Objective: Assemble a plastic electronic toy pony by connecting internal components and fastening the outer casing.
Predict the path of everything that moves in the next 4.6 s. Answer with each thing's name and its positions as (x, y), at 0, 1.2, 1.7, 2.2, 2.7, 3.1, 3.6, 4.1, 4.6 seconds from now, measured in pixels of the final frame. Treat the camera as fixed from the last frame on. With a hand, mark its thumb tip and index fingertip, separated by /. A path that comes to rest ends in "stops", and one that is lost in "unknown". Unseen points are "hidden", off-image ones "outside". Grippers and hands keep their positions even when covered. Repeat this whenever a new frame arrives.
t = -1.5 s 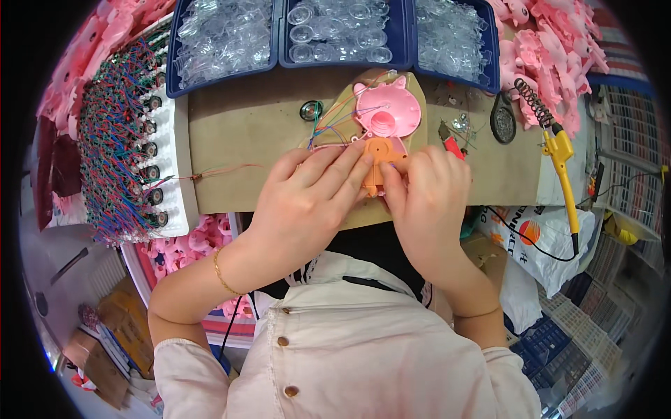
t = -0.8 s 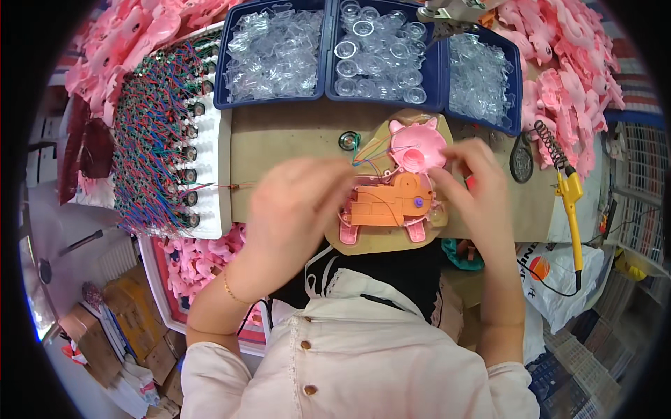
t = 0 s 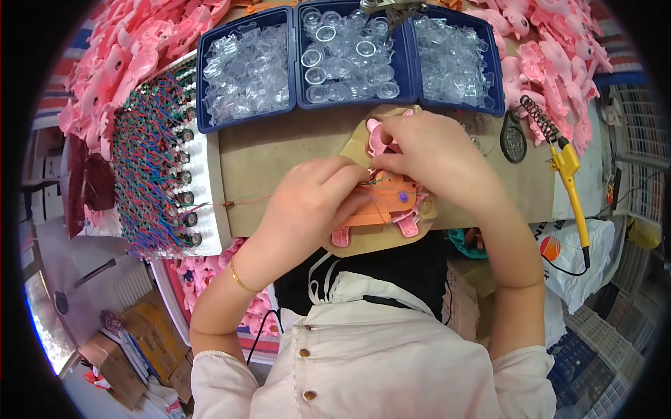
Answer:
small round speaker with coloured wire harness: (373, 173) (387, 156) (390, 151) (392, 155) (392, 155) (393, 155) (394, 154) (393, 154) (388, 153)
left hand: (360, 199)/(363, 181) (353, 181)/(352, 178) (352, 182)/(353, 172) (357, 175)/(354, 164) (372, 203)/(374, 190) (394, 208)/(404, 178) (397, 206)/(398, 188) (358, 227)/(370, 205) (364, 237)/(386, 217)
right hand: (382, 151)/(394, 137) (398, 152)/(402, 148) (399, 175)/(392, 162) (386, 241)/(379, 227) (432, 201)/(442, 149) (419, 165)/(420, 158) (415, 156)/(425, 147) (441, 202)/(447, 194) (433, 238)/(435, 235)

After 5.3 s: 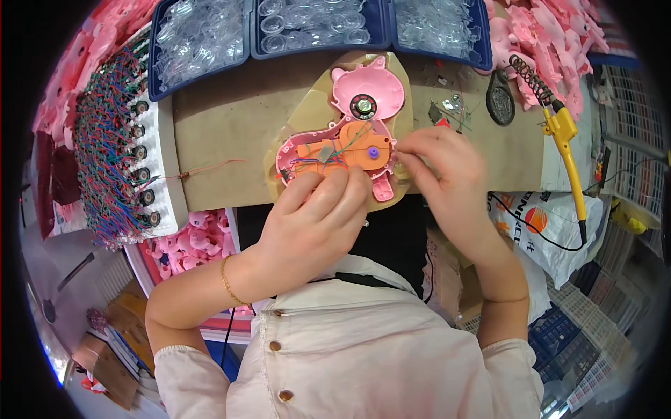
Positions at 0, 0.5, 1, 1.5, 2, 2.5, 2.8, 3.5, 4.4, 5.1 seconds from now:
left hand: (342, 209)/(353, 181) (337, 213)/(364, 178) (340, 214)/(365, 177) (338, 214)/(363, 177) (340, 214)/(363, 176) (344, 210)/(356, 177) (344, 209)/(358, 177) (341, 209)/(360, 175) (386, 179)/(404, 162) (388, 180)/(396, 159)
right hand: (406, 156)/(403, 146) (402, 162)/(404, 153) (404, 166)/(400, 156) (402, 165)/(400, 152) (411, 182)/(398, 152) (402, 165)/(399, 152) (408, 164)/(400, 150) (402, 165)/(401, 152) (418, 173)/(419, 163) (412, 178)/(413, 163)

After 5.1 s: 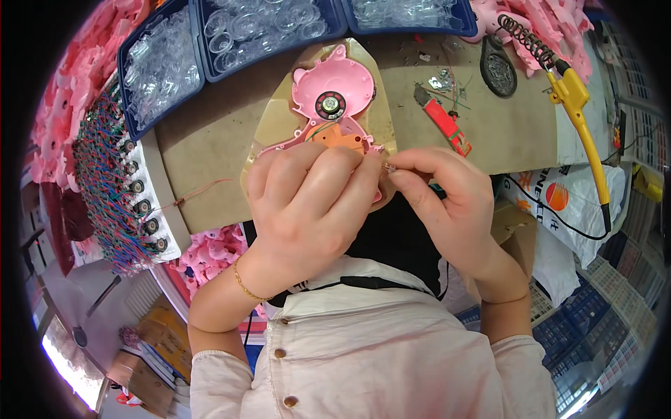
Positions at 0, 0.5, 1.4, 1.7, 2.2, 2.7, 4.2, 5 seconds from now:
left hand: (368, 183)/(370, 160) (363, 180)/(367, 160) (376, 183)/(367, 162) (363, 179)/(362, 152) (355, 168)/(361, 139) (354, 172)/(350, 148) (346, 186)/(353, 162) (321, 197)/(342, 128)
right hand: (395, 177)/(394, 159) (401, 167)/(400, 155) (385, 177)/(380, 158) (382, 169)/(377, 149) (388, 155)/(368, 139) (390, 154)/(374, 133) (384, 149)/(369, 136) (394, 169)/(384, 153)

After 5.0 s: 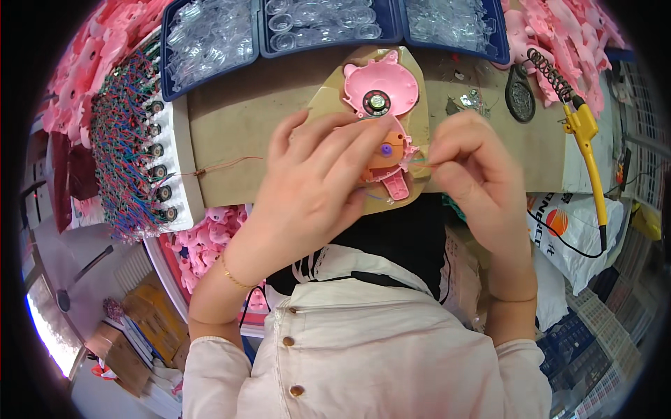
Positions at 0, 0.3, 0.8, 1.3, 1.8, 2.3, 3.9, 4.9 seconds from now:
left hand: (353, 186)/(390, 123) (368, 174)/(387, 135) (373, 178)/(387, 126) (366, 173)/(383, 139) (334, 172)/(347, 137) (351, 197)/(372, 175) (357, 211)/(378, 176) (296, 204)/(305, 156)
right hand: (434, 165)/(426, 150) (444, 151)/(429, 140) (424, 170)/(422, 170) (422, 112)/(419, 119) (433, 199)/(437, 192) (418, 211)/(416, 202) (416, 163)/(414, 155) (368, 17)/(369, 10)

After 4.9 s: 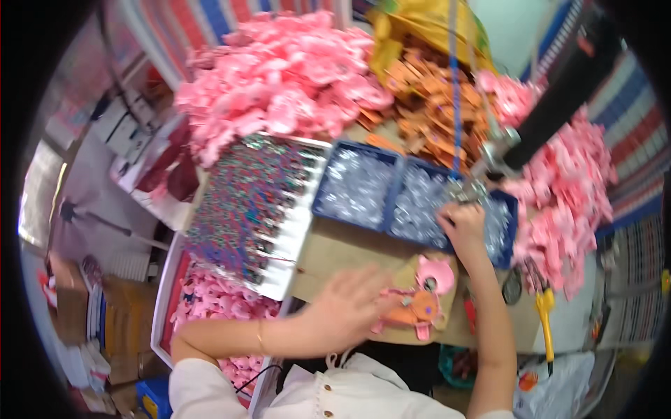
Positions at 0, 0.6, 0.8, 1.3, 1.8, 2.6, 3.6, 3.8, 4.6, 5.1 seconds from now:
pink pony shell half with legs and blue lever: hidden (302, 83) (310, 90) (312, 72) (223, 64) (371, 318) (341, 269) (341, 266) (365, 269) (391, 290)
small clear plastic cap: hidden (484, 277) (480, 282) (459, 315) (437, 316) (443, 317) (439, 316) (441, 315) hidden hidden
left hand: (368, 321)/(390, 298) (295, 102)/(289, 91) (328, 115)/(315, 106) (326, 82)/(313, 80) (195, 67)/(206, 54) (336, 365)/(357, 327) (329, 291)/(338, 273) (332, 285)/(340, 272) (362, 291)/(360, 270) (374, 310)/(369, 293)
right hand: (441, 220)/(443, 215) (485, 274)/(493, 257) (483, 279)/(489, 264) (456, 322)/(462, 305) (434, 329)/(443, 317) (380, 357)/(378, 335) (452, 320)/(447, 313) (400, 337)/(386, 322) (392, 325)/(388, 320) (391, 320)/(391, 308)

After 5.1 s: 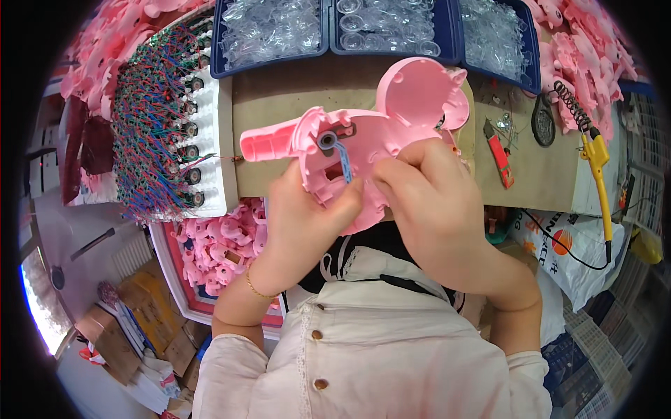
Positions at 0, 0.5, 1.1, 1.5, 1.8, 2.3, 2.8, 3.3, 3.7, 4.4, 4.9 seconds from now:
pink pony shell half with legs and blue lever: (369, 141) (371, 142) (382, 140) (457, 166) (452, 143) (444, 143) (426, 142) (404, 154) (403, 148) (434, 142) (431, 133)
left hand: (353, 182)/(339, 157) (366, 186)/(349, 162) (362, 195)/(351, 157) (416, 181)/(433, 154) (387, 167)/(386, 146) (382, 211)/(409, 175) (388, 199)/(415, 175) (339, 210)/(339, 192) (343, 200)/(348, 169) (403, 196)/(430, 133) (411, 192)/(419, 136)
right hand: (385, 192)/(376, 175) (381, 180)/(383, 167) (412, 177)/(415, 167) (438, 187)/(409, 113) (455, 175)/(421, 128) (439, 152)/(416, 131) (422, 167)/(409, 118) (433, 188)/(387, 135) (434, 189)/(386, 132) (465, 205)/(460, 200) (479, 147)/(469, 147)

